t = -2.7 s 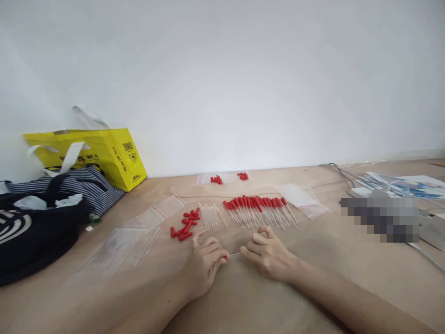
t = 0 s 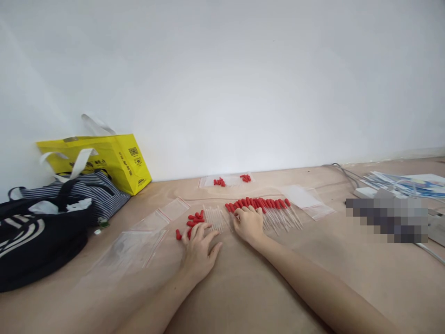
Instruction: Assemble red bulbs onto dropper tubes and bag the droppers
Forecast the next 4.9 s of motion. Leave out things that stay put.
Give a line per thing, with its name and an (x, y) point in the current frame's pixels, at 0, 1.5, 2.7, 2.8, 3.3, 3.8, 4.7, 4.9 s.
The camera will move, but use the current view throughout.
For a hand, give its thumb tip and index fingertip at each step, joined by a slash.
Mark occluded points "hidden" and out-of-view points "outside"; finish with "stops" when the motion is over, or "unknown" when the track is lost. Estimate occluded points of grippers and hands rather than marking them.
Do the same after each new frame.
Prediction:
red rubber bulb: hidden hidden (231, 237) (231, 237) (231, 243) (228, 240) (225, 240) (227, 226)
clear dropper tube: hidden hidden (244, 238) (243, 239) (241, 244) (243, 242) (240, 241) (242, 229)
left hand: (217, 243)/(219, 235) (191, 236)/(192, 237) (230, 236)/(236, 239) (231, 237)/(235, 240) (233, 244)/(236, 250) (228, 244)/(229, 237) (225, 241)/(229, 243) (211, 229)/(209, 217)
right hand: (235, 216)/(236, 218) (232, 217)/(234, 219) (256, 242)/(243, 238) (254, 243)/(244, 242) (248, 245)/(244, 251) (248, 242)/(243, 246) (247, 244)/(241, 244) (250, 231)/(242, 229)

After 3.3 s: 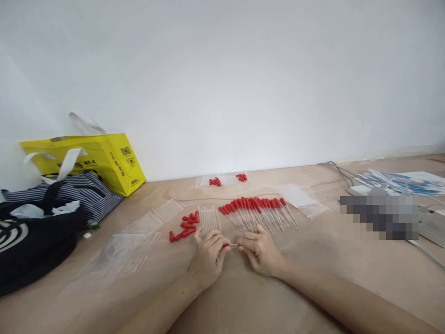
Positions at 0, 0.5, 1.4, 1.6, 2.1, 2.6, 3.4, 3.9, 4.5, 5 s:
red rubber bulb: (226, 245) (223, 242) (219, 242) (222, 227) hidden hidden hidden (235, 217) hidden hidden
clear dropper tube: (236, 245) (238, 243) (234, 243) (237, 230) hidden hidden hidden (244, 227) hidden hidden
red rubber bulb: hidden hidden hidden hidden hidden hidden hidden (181, 227) (207, 232) (203, 228)
left hand: (228, 245)/(230, 252) (222, 246)/(224, 239) (220, 243)/(224, 244) (205, 231)/(203, 218) (192, 228)/(192, 224) (191, 230)/(189, 224) (186, 225)/(189, 223) (189, 222)/(189, 224) (203, 233)/(210, 231) (200, 232)/(204, 230)
right hand: (243, 246)/(239, 252) (242, 244)/(238, 247) (242, 245)/(236, 246) (245, 231)/(237, 230) (239, 219)/(238, 221) (233, 218)/(236, 217) (224, 215)/(228, 222) (247, 226)/(248, 230) (233, 211)/(236, 213) (224, 213)/(224, 215)

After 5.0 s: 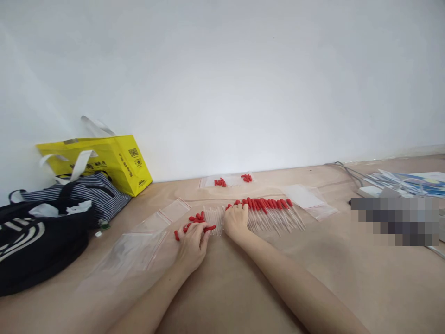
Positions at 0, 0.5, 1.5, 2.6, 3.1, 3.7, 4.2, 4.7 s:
red rubber bulb: (210, 228) (221, 238) (228, 246) (219, 234) hidden hidden hidden hidden
clear dropper tube: hidden (245, 237) (241, 245) (235, 235) hidden hidden hidden hidden
red rubber bulb: hidden hidden hidden hidden hidden hidden (206, 229) (222, 241)
left hand: (207, 232)/(210, 230) (221, 241)/(226, 239) (231, 247)/(234, 252) (216, 232)/(219, 234) (197, 229)/(195, 226) (202, 219)/(205, 217) (201, 224)/(205, 224) (221, 234)/(223, 235)
right hand: (230, 214)/(229, 215) (256, 238)/(254, 243) (258, 246)/(246, 246) (250, 235)/(247, 239) (248, 220)/(250, 228) (222, 216)/(226, 218) (234, 217)/(232, 215) (268, 238)/(254, 232)

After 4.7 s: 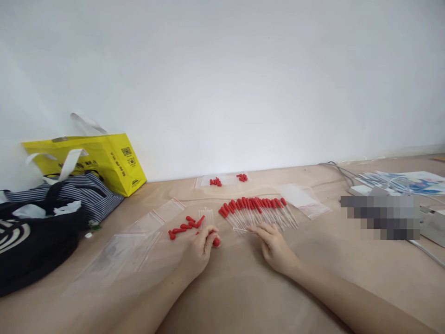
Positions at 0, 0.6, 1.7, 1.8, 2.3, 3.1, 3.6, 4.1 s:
red rubber bulb: (216, 241) (219, 240) (226, 249) (226, 250) (228, 249) hidden hidden hidden
clear dropper tube: (243, 231) (236, 238) (236, 248) (236, 249) (233, 249) hidden hidden hidden
left hand: (214, 234)/(217, 235) (223, 242)/(222, 243) (226, 248)/(229, 253) (226, 249)/(229, 253) (228, 249)/(229, 252) (201, 235)/(195, 231) (194, 234)/(195, 230) (195, 233)/(198, 231)
right hand: (262, 237)/(247, 232) (247, 242)/(242, 244) (252, 248)/(242, 250) (251, 248)/(242, 251) (238, 249)/(234, 253) (247, 213)/(243, 210) (238, 213)/(239, 216) (214, 220)/(218, 222)

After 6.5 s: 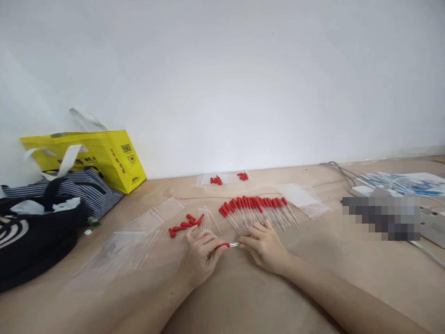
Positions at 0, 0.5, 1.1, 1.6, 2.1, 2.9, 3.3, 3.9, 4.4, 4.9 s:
red rubber bulb: hidden hidden hidden hidden hidden (228, 231) (228, 231) (232, 231) (224, 233) (215, 235)
clear dropper tube: hidden hidden hidden hidden hidden (237, 245) (235, 244) (236, 245) (239, 238) (240, 234)
bunch of loose red bulbs: (186, 224) (186, 224) (193, 221) (198, 222) (201, 228) (201, 224) (204, 222) (209, 220) (213, 218) (207, 222)
left hand: (224, 246)/(225, 248) (184, 223)/(181, 217) (202, 214)/(202, 210) (202, 208)/(204, 212) (207, 226)/(209, 224) (195, 214)/(199, 212) (205, 212)/(207, 212) (230, 229)/(229, 229) (213, 219)/(214, 221) (219, 236)/(216, 237)
right hand: (243, 244)/(239, 245) (259, 212)/(258, 211) (248, 217)/(248, 220) (222, 223)/(225, 222) (234, 223)/(236, 223) (251, 247)/(253, 249) (241, 248)/(244, 246) (243, 245)/(244, 247) (249, 236)/(247, 241) (251, 237)/(244, 239)

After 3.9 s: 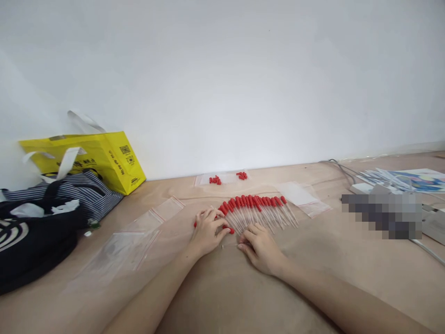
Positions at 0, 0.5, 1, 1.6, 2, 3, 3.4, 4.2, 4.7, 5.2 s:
red rubber bulb: (231, 231) (223, 233) (213, 235) (220, 236) (218, 234) (219, 245) stops
clear dropper tube: (235, 245) (238, 238) (238, 233) (236, 236) (235, 235) (235, 244) (234, 242) (235, 244) (234, 246) (236, 241)
left hand: (229, 229)/(228, 228) (211, 219)/(212, 221) (217, 236)/(214, 237) (223, 238)/(219, 237) (223, 237)/(223, 232) (229, 246)/(227, 242) (227, 243)/(226, 242) (229, 243)/(227, 245) (232, 246)/(229, 245) (223, 245)/(225, 243)
right hand: (242, 245)/(243, 246) (248, 236)/(246, 240) (249, 236)/(242, 239) (247, 240)/(240, 242) (247, 240)/(241, 242) (248, 246)/(240, 249) (248, 244)/(241, 248) (247, 246)/(244, 250) (238, 245)/(238, 258) (246, 241)/(242, 246)

